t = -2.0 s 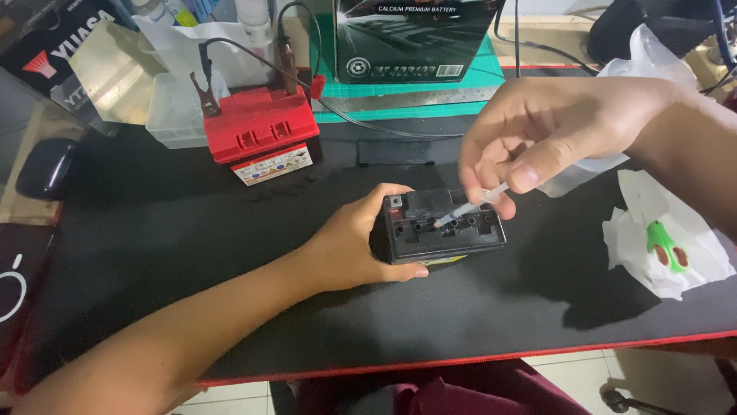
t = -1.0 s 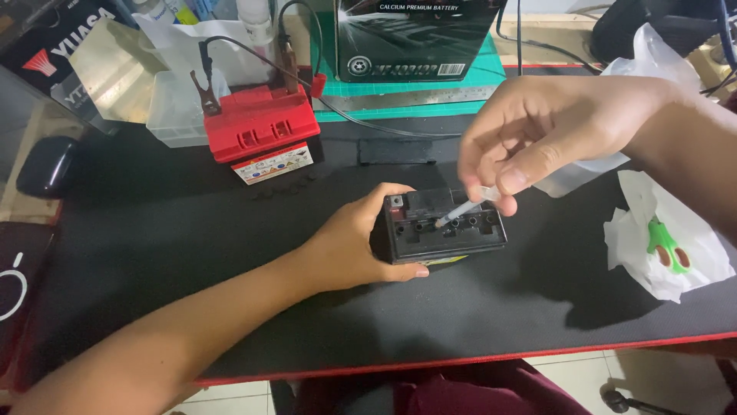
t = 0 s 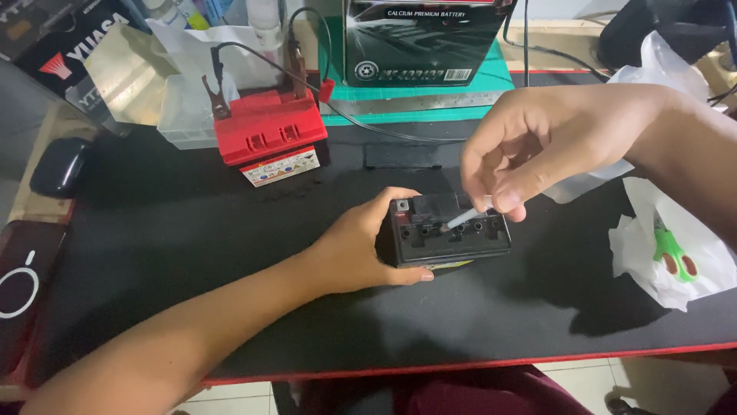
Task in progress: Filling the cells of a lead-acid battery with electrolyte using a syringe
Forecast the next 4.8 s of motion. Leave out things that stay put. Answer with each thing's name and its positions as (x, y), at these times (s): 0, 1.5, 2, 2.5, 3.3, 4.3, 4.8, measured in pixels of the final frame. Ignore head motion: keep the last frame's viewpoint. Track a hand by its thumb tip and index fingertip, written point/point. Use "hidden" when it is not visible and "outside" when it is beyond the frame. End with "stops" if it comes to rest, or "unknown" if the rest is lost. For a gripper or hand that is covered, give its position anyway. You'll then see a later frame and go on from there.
small clear plastic syringe: (469, 214) (466, 216) (598, 132) (695, 70) (683, 94) (666, 91) (662, 92)
left hand: (426, 281)/(422, 203) (429, 281)/(423, 202) (427, 254)/(437, 181) (666, 116)/(681, 83) (675, 97)/(673, 98) (663, 102)/(646, 109) (643, 108)/(630, 109)
right hand: (495, 211)/(493, 214) (483, 211)/(462, 209) unknown

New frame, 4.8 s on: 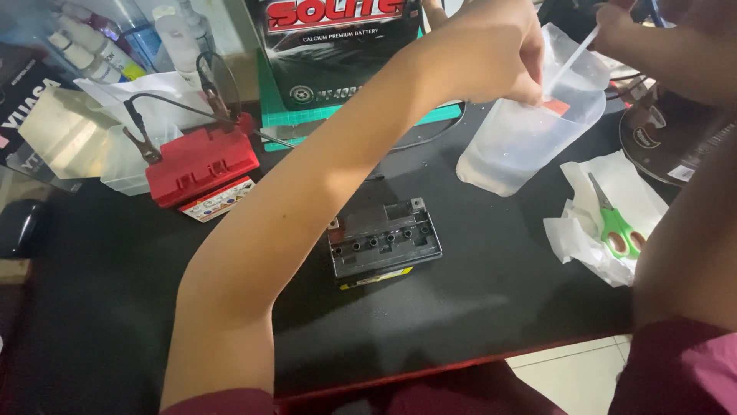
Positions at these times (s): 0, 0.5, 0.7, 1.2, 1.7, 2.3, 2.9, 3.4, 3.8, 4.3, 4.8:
left hand: (536, 100)/(524, 102) (528, 96)/(515, 95) (532, 101)/(506, 96) (533, 102)/(517, 105) (545, 108)/(526, 107) (537, 93)/(510, 82) (551, 110)/(523, 93) (536, 89)/(534, 87) (558, 112)/(523, 100) (556, 110)/(526, 100) (534, 101)/(525, 100)
right hand: (608, 12)/(637, 23) (552, 75)/(566, 60) (551, 91)/(559, 78) (562, 73)/(571, 80) (598, 22)/(601, 28) (543, 66)/(574, 78) (590, 17)/(594, 31) (569, 51)/(576, 46) (578, 26)/(584, 46) (568, 55)/(567, 29) (578, 19)/(584, 41)

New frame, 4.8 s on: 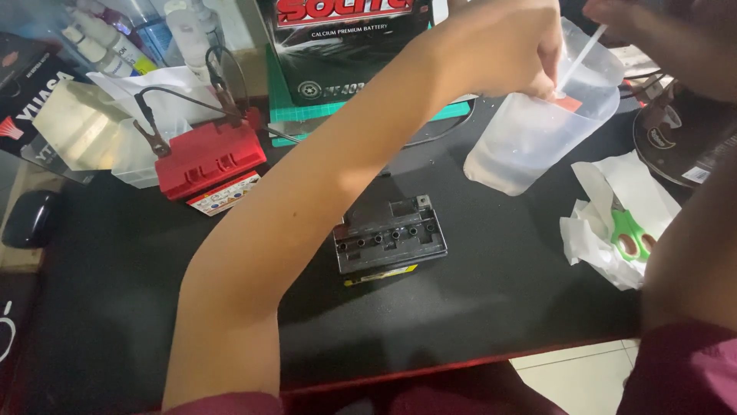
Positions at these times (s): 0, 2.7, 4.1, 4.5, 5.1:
small clear plastic syringe: (564, 78) (602, 40) hidden hidden hidden
left hand: (546, 98)/(537, 97) (578, 71)/(568, 65) (355, 282)/(321, 180) (373, 285)/(353, 198) (370, 284)/(357, 210)

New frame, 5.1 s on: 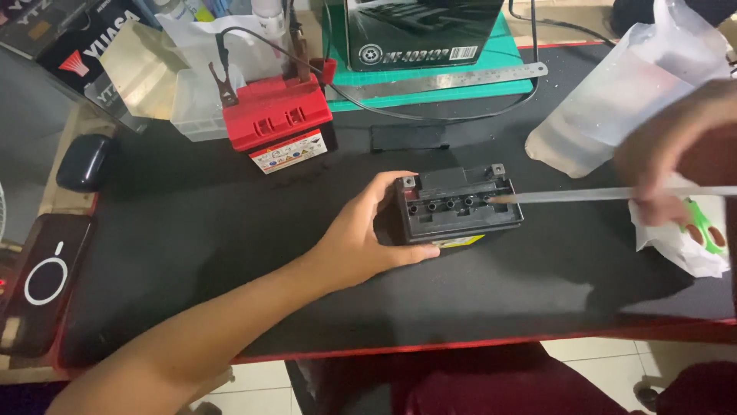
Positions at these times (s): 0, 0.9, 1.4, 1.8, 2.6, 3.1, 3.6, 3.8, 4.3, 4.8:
small clear plastic syringe: hidden (534, 189) (485, 180) (488, 176) (483, 176) (484, 178) (481, 180) stops

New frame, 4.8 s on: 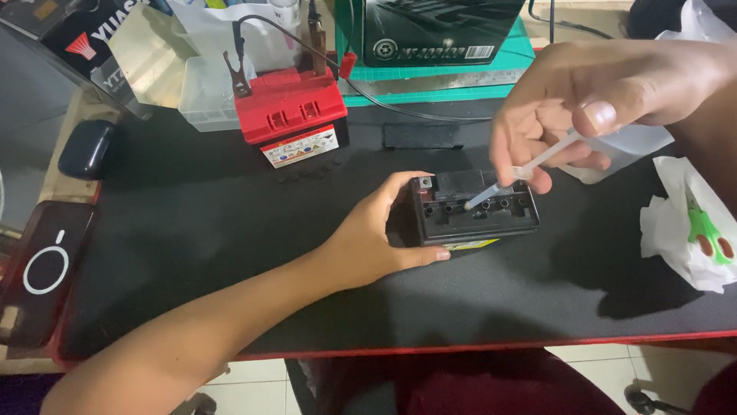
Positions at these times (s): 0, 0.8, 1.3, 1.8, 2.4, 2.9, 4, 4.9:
right hand: (583, 130)/(518, 188) (568, 143)/(516, 188) (564, 145)/(515, 185) (560, 143)/(515, 183) (560, 147)/(516, 185) (557, 147)/(515, 184) (541, 161)/(508, 182) (527, 167)/(510, 186)

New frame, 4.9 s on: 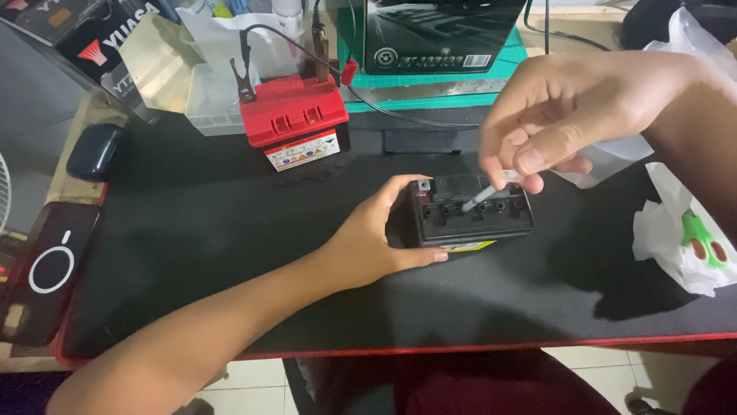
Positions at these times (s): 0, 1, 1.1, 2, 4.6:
small clear plastic syringe: (488, 191) (486, 193) (486, 192) (485, 191) (662, 75)
right hand: (519, 170)/(504, 189) (508, 181)/(508, 192) (507, 182)/(508, 193) (504, 178)/(502, 186) outside

